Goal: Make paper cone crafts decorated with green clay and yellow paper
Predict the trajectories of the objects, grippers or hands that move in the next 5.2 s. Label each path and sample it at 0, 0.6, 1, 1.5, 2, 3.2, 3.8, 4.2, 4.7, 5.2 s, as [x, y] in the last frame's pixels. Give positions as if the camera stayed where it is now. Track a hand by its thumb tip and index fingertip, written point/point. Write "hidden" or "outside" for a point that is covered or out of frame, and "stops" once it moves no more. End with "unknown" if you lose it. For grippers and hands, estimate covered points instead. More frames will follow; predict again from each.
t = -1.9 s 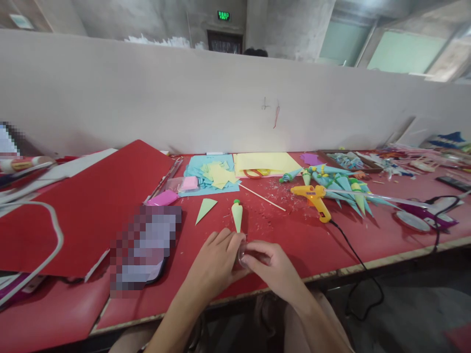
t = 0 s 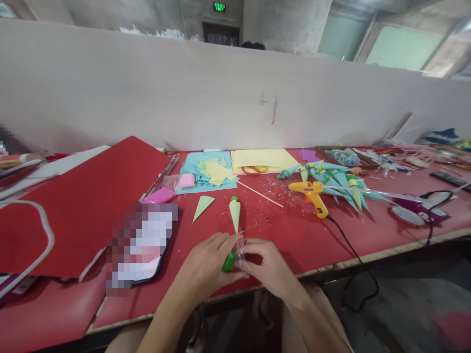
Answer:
clear plastic bag of green clay: [234, 258] [234, 255] [207, 232] [190, 237] stops
green paper cone with yellow top and green clay cap: [235, 212] [235, 212] [235, 212] [235, 212] [235, 212] [235, 212] [233, 210] [237, 210] [235, 220] [239, 223]
left hand: [244, 271]/[243, 242] [244, 268]/[240, 227] [217, 233]/[206, 214] [236, 238]/[237, 220] [232, 239]/[236, 226] [220, 246]/[225, 240] [236, 216]/[230, 206] [239, 215]/[236, 209] [238, 219]/[240, 206] [240, 225]/[238, 208]
right hand: [234, 261]/[227, 264] [248, 243]/[248, 250] [255, 234]/[248, 228] [250, 236]/[243, 230] [250, 240]/[247, 233] [256, 230]/[251, 227] [259, 213]/[252, 212] [254, 217]/[249, 213] [253, 210]/[248, 206] [250, 221]/[247, 219]

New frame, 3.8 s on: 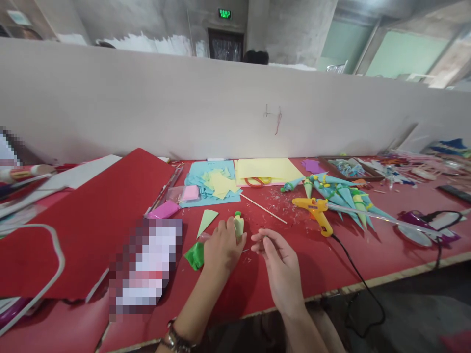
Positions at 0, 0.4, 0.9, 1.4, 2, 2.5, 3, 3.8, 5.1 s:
clear plastic bag of green clay: [197, 253] [197, 253] [197, 253] [197, 253] [197, 253] [197, 253] [197, 253] [197, 253] [239, 253]
green paper cone with yellow top and green clay cap: [238, 227] [242, 227] [242, 241] [245, 244] [251, 251] [249, 253] [250, 254] [243, 248] [253, 264]
left hand: [241, 233]/[235, 221] [244, 232]/[241, 224] [245, 241]/[245, 224] [247, 246]/[244, 226] [252, 253]/[251, 230] [252, 255]/[252, 233] [252, 257]/[253, 234] [244, 249]/[237, 235] [241, 254]/[240, 222]
right hand: [266, 236]/[259, 234] [261, 240]/[255, 235] [259, 232]/[254, 227] [257, 244]/[253, 242] [258, 248]/[255, 248] [257, 252]/[253, 250] [260, 252]/[255, 252] [264, 242]/[264, 231] [250, 254]/[243, 246]

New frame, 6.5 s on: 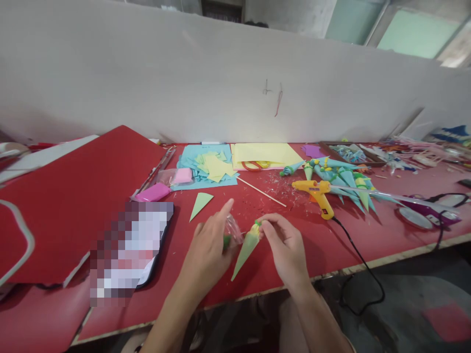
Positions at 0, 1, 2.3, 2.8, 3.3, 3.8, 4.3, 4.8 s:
clear plastic bag of green clay: [230, 235] [206, 229] stops
green paper cone with yellow top and green clay cap: [248, 246] [248, 246] [249, 240] [239, 223] [243, 231] [234, 227] [241, 230] [248, 233]
left hand: [229, 236]/[231, 202] [228, 231]/[237, 213] [250, 244]/[243, 226] [245, 229]/[246, 219] [245, 229]/[248, 222] [239, 228]/[243, 227] unknown
right hand: [263, 221]/[257, 224] [260, 225]/[258, 240] [260, 226]/[260, 228] [266, 221]/[262, 218] [267, 221]/[265, 214] [267, 222]/[266, 226] [267, 222]/[263, 221] [277, 221]/[272, 217]

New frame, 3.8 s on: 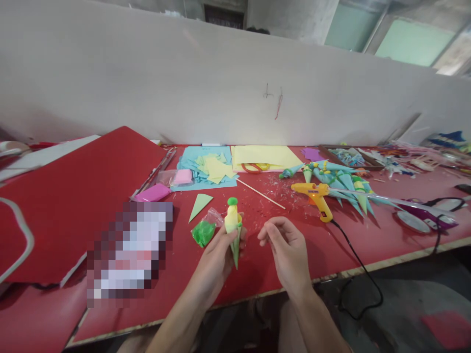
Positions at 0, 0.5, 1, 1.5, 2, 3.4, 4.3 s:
clear plastic bag of green clay: [205, 229] [205, 229] [205, 229] [205, 229] [205, 229] [205, 229] [224, 232]
green paper cone with yellow top and green clay cap: [233, 228] [241, 231] [248, 234] [253, 240] [253, 240] [238, 231] [249, 220]
right hand: [266, 224]/[266, 228] [266, 224]/[262, 223] [276, 223]/[272, 219] [260, 233]/[255, 230] [263, 233]/[258, 227] [288, 220]/[281, 225] [255, 236]/[242, 229]

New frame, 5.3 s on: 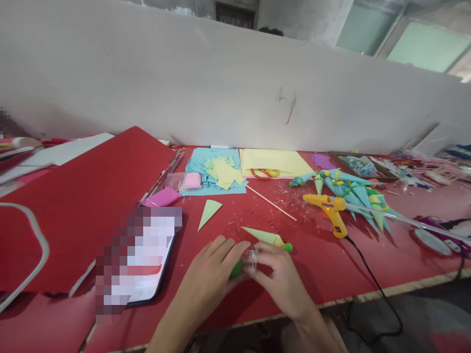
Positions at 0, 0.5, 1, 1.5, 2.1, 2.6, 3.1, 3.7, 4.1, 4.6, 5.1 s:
clear plastic bag of green clay: [242, 265] [232, 247] [211, 234] stops
green paper cone with yellow top and green clay cap: [268, 238] [268, 238] [268, 238] [258, 237] [256, 247] [263, 243] [256, 249] [266, 254] [264, 254] [267, 255] [253, 244]
left hand: [244, 266]/[248, 247] [234, 246]/[231, 232] [251, 244]/[260, 227] [253, 247]/[251, 247] [248, 241]/[260, 249] [255, 238]/[257, 255] [242, 237]/[263, 254] [252, 240]/[268, 263] [253, 241]/[263, 266] [259, 244]/[265, 269] [249, 250]/[240, 243]
right hand: [244, 266]/[233, 264] [279, 235]/[276, 237] [289, 231]/[285, 242] [285, 232]/[282, 227] [281, 234]/[275, 233] [274, 240]/[270, 236] [272, 244]/[273, 244] [270, 241]/[264, 239] [267, 242]/[261, 239] [270, 241]/[264, 240] [297, 231]/[289, 231]

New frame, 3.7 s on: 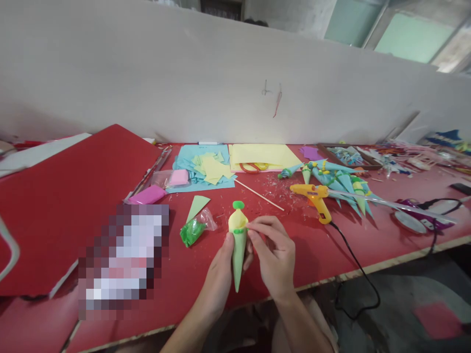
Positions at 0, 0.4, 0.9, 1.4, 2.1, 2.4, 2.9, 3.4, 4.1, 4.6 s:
clear plastic bag of green clay: [196, 229] [196, 229] [196, 229] [196, 229] [229, 237] [227, 246] [226, 232] [231, 228] [234, 254] [234, 254]
left hand: [234, 231]/[251, 253] [235, 232]/[247, 256] [239, 234]/[248, 258] [236, 243]/[227, 237] [229, 236]/[233, 218] [224, 236]/[235, 210] [212, 239]/[196, 203] [208, 238]/[204, 205] [226, 243]/[240, 222] [231, 244]/[237, 221]
right hand: [252, 231]/[245, 229] [248, 232]/[242, 229] [251, 231]/[245, 230] [278, 220]/[271, 220] [250, 234]/[243, 232] [233, 250]/[223, 243] [241, 242]/[234, 241] [248, 237]/[241, 235] [233, 256]/[226, 262] [235, 256]/[229, 266]

